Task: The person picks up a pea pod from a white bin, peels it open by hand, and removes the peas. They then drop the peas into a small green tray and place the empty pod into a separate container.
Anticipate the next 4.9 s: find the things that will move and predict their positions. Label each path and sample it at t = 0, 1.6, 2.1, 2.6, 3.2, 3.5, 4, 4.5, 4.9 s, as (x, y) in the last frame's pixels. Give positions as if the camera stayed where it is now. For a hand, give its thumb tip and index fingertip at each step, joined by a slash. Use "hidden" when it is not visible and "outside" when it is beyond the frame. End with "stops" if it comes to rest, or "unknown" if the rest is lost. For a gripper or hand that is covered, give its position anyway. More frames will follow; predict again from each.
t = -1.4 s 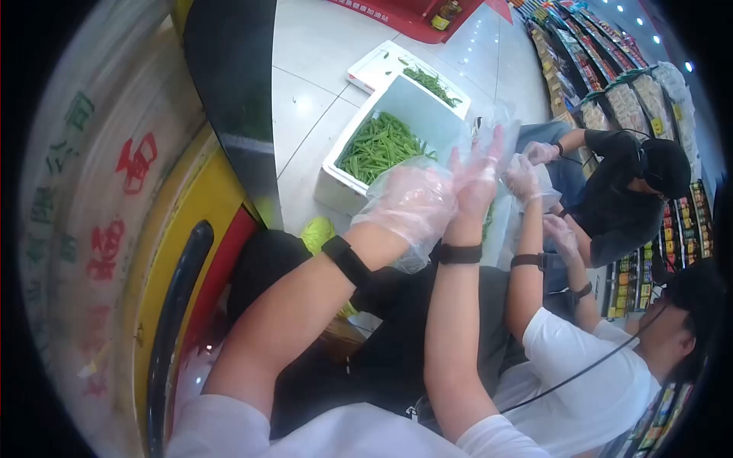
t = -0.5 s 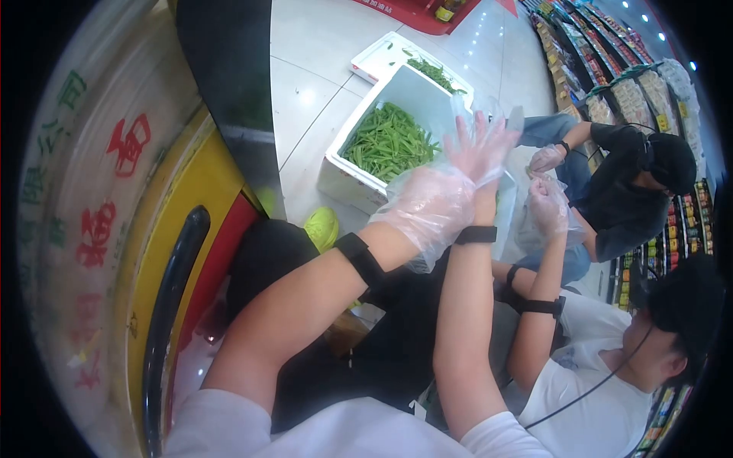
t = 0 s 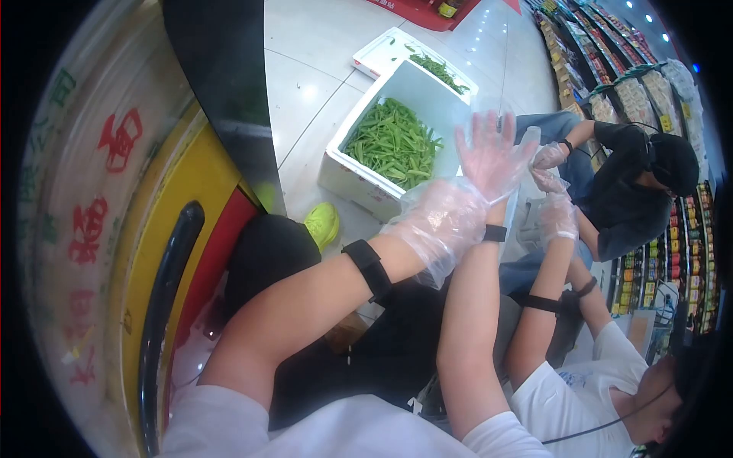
green pea pod: hidden hidden hidden hidden hidden hidden hidden (484, 116) (425, 67)
left hand: (492, 204)/(485, 199) (474, 211)/(464, 208) (477, 185)/(456, 184) (445, 160)/(436, 152) (438, 209)/(442, 195) (432, 215)/(434, 201) (448, 181)/(443, 180) (437, 117)/(428, 109) (436, 85)/(430, 65)
right hand: (535, 139)/(512, 118) (491, 118)/(460, 107) (503, 112)/(474, 107) (470, 216)/(468, 216) (458, 234)/(464, 230) (443, 239)/(443, 236) (469, 229)/(470, 229) (473, 126)/(478, 131) (423, 89)/(431, 87)

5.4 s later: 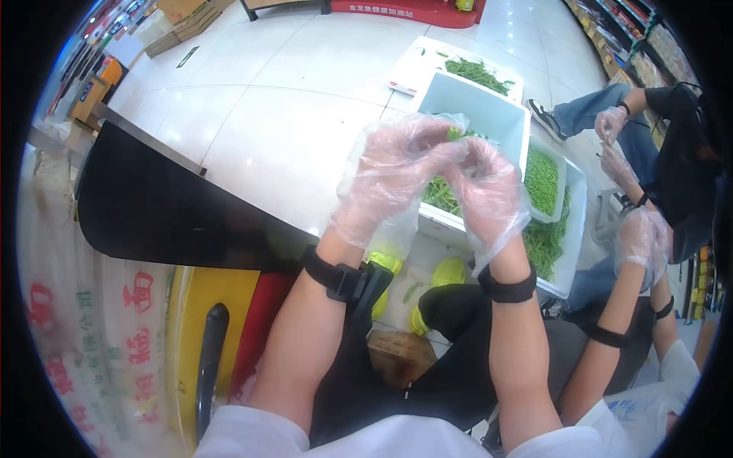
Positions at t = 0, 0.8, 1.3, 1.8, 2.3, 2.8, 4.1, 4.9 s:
green pea pod: (455, 134) (453, 137) (432, 125) (439, 136) (428, 148) (429, 154) stops
left hand: (454, 152)/(453, 129) (450, 148)/(448, 127) (436, 134)/(435, 118) (416, 126)/(427, 122) (401, 131)/(419, 132) (408, 144)/(420, 142) (421, 156)/(424, 149) (425, 164)/(422, 146)
right hand: (437, 163)/(450, 151) (452, 160)/(470, 151) (444, 156)/(453, 139) (446, 152)/(448, 137) (441, 161)/(445, 147) (444, 167)/(443, 158) stops

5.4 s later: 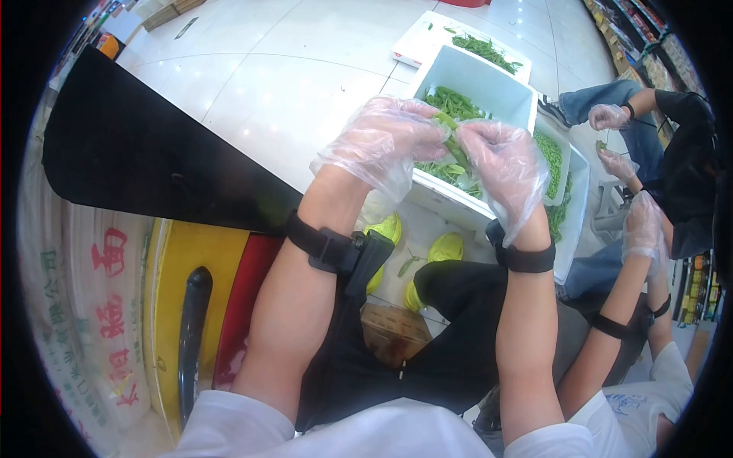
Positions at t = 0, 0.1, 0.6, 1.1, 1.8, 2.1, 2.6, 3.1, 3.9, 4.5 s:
green pea pod: (451, 131) (452, 133) (448, 131) (451, 124) (446, 115) (438, 110) (433, 107) (438, 107) (441, 109) (458, 91)
left hand: (444, 130)/(436, 117) (442, 134)/(437, 120) (425, 146)/(426, 134) (437, 148)/(433, 131) (426, 99)/(449, 100) (415, 98)/(438, 92) (409, 101)/(426, 96) (414, 104)/(427, 97) (427, 106)/(432, 98) (428, 93)/(440, 92)
right hand: (462, 135)/(457, 134) (464, 135)/(458, 136) (467, 144)/(455, 153) (472, 148)/(464, 159) (468, 130)/(464, 124) (463, 127)/(458, 111) (458, 124)/(454, 110) (457, 125)/(457, 113) (459, 126)/(462, 112) (486, 109)/(487, 92)

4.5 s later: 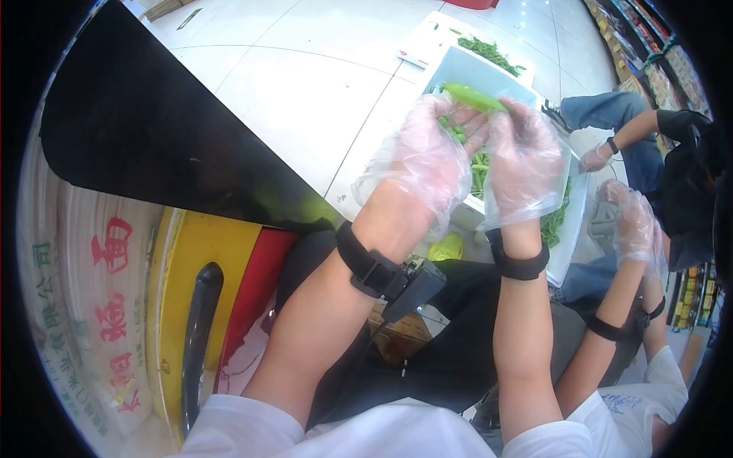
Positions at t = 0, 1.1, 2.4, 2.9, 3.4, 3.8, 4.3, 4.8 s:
handful of shelled peas: (452, 128) (413, 107) (481, 126) (552, 148) hidden hidden hidden hidden
left hand: (446, 99)/(457, 98) (393, 78)/(421, 77) (395, 71)/(446, 49) (361, 44)/(431, 56) (381, 63)/(449, 78) (392, 70)/(439, 79) (415, 88)/(458, 94) (439, 85)/(471, 105)
right hand: (500, 117)/(502, 101) (521, 115)/(509, 104) (512, 112)/(486, 97) (572, 147)/(557, 125) (559, 179)/(555, 183) (551, 193)/(544, 196) (504, 230)/(506, 229) (506, 229)/(504, 231)

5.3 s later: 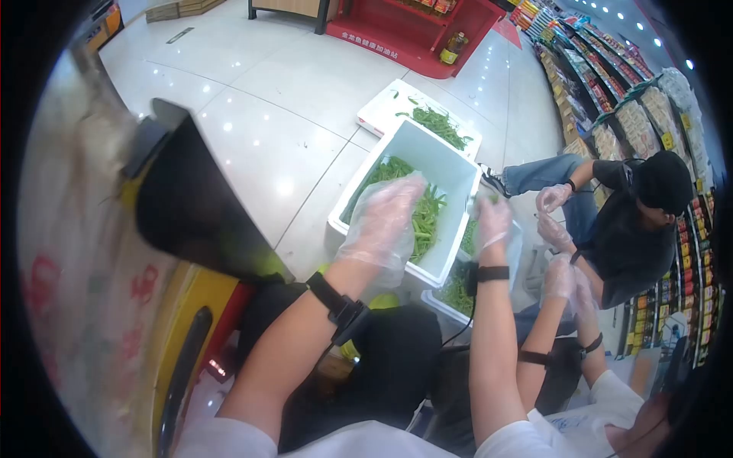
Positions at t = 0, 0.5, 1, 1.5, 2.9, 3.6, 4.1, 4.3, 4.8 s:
green pea pod: (491, 197) (403, 158) (429, 181) (418, 194) (406, 197) (411, 204) (407, 206) (404, 206) (386, 229)
left hand: (416, 185)/(417, 178) (399, 175)/(405, 157) (406, 180)/(410, 171) (407, 220)/(409, 208) (400, 213)/(402, 205) (403, 216)/(398, 200) (398, 218)/(396, 213) (401, 213)/(396, 207) (389, 222)/(384, 224)
right hand: (479, 195)/(480, 198) (418, 177)/(413, 180) (430, 188)/(430, 176) (417, 201)/(418, 190) (424, 192)/(415, 188) (423, 208)/(416, 203) (421, 206)/(414, 199) (412, 209)/(408, 203) (405, 217)/(400, 213)

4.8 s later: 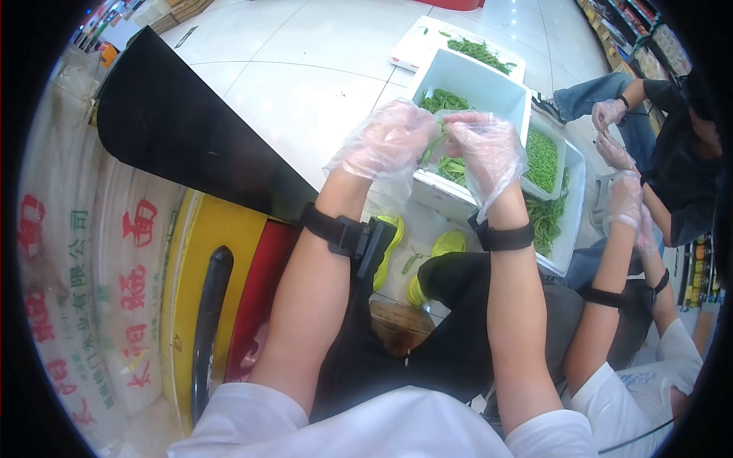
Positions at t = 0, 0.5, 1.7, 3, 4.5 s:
green pea pod: (434, 140) (434, 142) (422, 122) (427, 118) (405, 115)
left hand: (435, 130)/(431, 137) (434, 130)/(432, 131) (417, 118)/(417, 106) (414, 106)/(422, 100) (383, 102)/(397, 103)
right hand: (453, 123)/(447, 120) (445, 120)/(448, 117) (431, 128)/(426, 131) (436, 127)/(431, 132) (429, 127)/(429, 116)

